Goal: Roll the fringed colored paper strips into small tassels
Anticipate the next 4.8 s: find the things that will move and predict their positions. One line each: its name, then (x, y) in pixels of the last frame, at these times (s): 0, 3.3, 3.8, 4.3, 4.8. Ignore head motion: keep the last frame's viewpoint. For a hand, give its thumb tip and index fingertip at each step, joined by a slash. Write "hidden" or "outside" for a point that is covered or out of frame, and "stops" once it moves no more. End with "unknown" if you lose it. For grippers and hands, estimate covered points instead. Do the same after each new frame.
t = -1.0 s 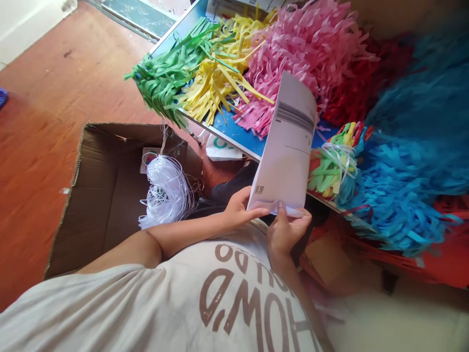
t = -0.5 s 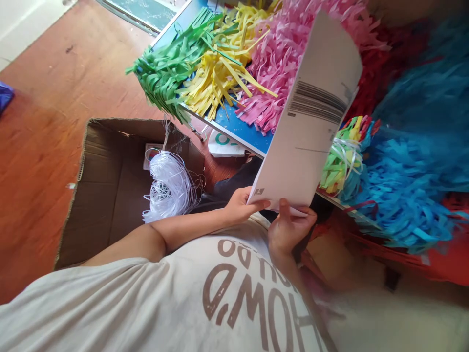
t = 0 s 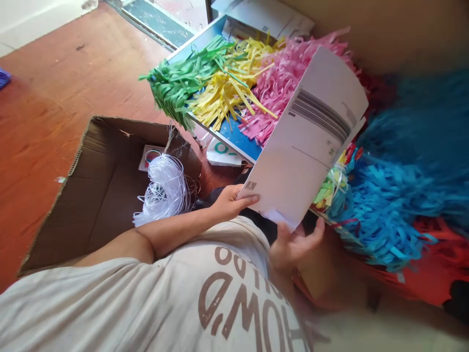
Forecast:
white printed packaging envelope: (308, 142) (300, 218) (298, 217) (295, 218) (298, 220)
left hand: (260, 199)/(258, 200) (302, 174)/(290, 189) (298, 172)/(295, 182) (317, 175)/(305, 187) (315, 187)/(304, 185)
right hand: (282, 220)/(307, 215) (347, 234)/(331, 217) (339, 228)/(329, 218) (344, 219)/(331, 211) (344, 217)/(334, 211)

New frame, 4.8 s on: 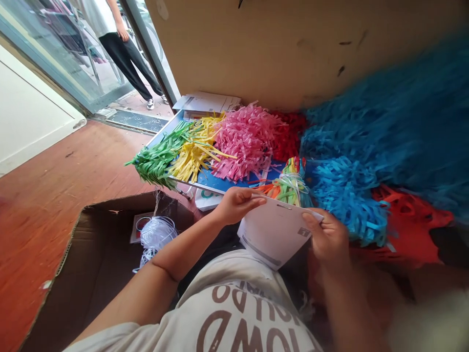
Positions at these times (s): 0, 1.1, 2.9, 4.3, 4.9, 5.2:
white printed packaging envelope: (275, 230) (305, 239) (350, 282) (332, 271) (318, 254) (304, 232)
brown cardboard sheet: hidden hidden (369, 285) (333, 239) (357, 223) (344, 199)
left hand: (268, 200)/(268, 201) (292, 207)/(286, 205) (331, 267)/(351, 281) (324, 255)/(316, 256) (309, 227)/(304, 228) (300, 215)/(288, 224)
right hand: (304, 214)/(300, 213) (334, 234)/(320, 219) (425, 309)/(411, 304) (351, 242)/(346, 244) (418, 228)/(430, 236) (313, 236)/(330, 232)

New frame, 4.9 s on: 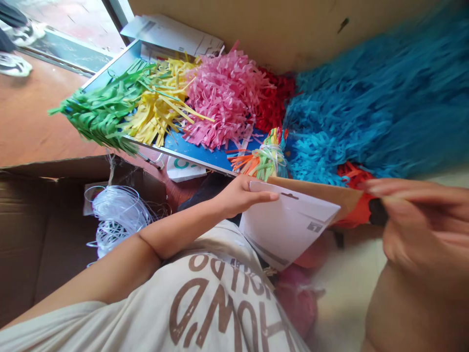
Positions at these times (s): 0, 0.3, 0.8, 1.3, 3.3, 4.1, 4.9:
white printed packaging envelope: (287, 223) (277, 202) (278, 196) (280, 197) (230, 209) (193, 153) (167, 157)
brown cardboard sheet: (322, 195) (316, 172) (314, 169) (316, 171) (351, 297) stops
left hand: (284, 197)/(278, 199) (276, 186)/(262, 195) (279, 187)/(266, 196) (279, 190)/(264, 202) (163, 145)/(176, 159) (131, 162)/(191, 147) (113, 147)/(160, 132)
right hand: (387, 196)/(397, 204) (285, 206)/(301, 202) (283, 193)/(286, 196) (286, 191)/(285, 196) (338, 241)/(308, 228) (224, 183)/(233, 166) (197, 202)/(192, 196)

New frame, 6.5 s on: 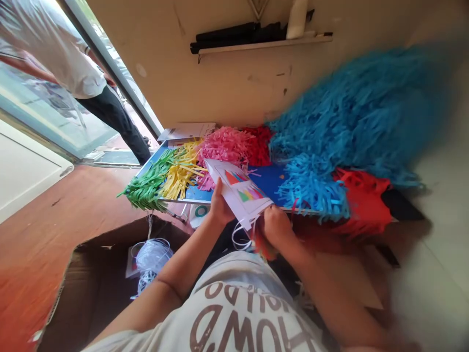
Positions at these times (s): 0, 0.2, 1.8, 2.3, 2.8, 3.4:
white printed packaging envelope: (240, 193) (242, 195) (256, 205) (253, 206) (265, 191) (244, 213)
multicolored tassel bundle: hidden (269, 242) hidden hidden hidden (255, 205)
left hand: (223, 176)/(243, 175) (225, 178)/(245, 178) (242, 198)/(239, 185) (240, 196)/(244, 191) (248, 229)/(262, 235) (233, 216)/(238, 200)

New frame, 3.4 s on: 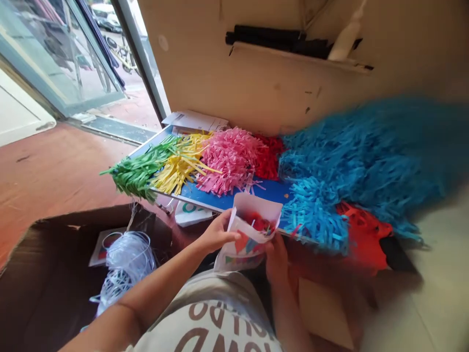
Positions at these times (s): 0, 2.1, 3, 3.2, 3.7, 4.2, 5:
white printed packaging envelope: (248, 235) (251, 238) (253, 240) stops
multicolored tassel bundle: (258, 225) (263, 234) (259, 221) (261, 216) (266, 216) hidden hidden
left hand: (238, 238)/(243, 217) (226, 244)/(234, 246) (245, 216)/(244, 216) (248, 212)/(244, 215) (256, 207)/(258, 193) (255, 203)/(260, 203) (248, 199)/(252, 203)
right hand: (277, 239)/(274, 224) (275, 244)/(266, 242) (277, 238)/(283, 229) (279, 230)/(277, 223) (282, 217)/(282, 207) (281, 213)/(279, 217) (280, 213)/(275, 213)

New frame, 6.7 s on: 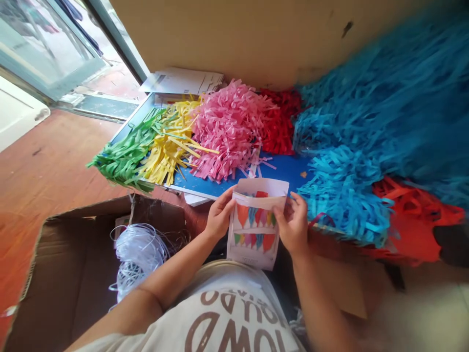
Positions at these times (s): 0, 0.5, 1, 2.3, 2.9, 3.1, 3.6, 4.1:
white printed packaging envelope: (256, 223) (257, 240) (258, 237) (254, 255) (243, 259) (248, 260) (258, 252) (272, 259)
multicolored tassel bundle: (260, 196) (264, 215) (264, 213) hidden hidden hidden hidden hidden
left hand: (233, 200)/(233, 186) (241, 207)/(242, 203) (242, 205)/(248, 200) (259, 236)/(248, 201) (250, 238)/(245, 214) (251, 238)/(253, 230) (262, 241)/(270, 221) (267, 249)/(284, 242)
right hand: (276, 211)/(288, 196) (292, 224)/(292, 222) (289, 217)/(303, 196) (262, 235)/(265, 232) (253, 233)/(253, 226) (258, 233)/(259, 228) (281, 245)/(288, 226) (283, 252)/(279, 233)

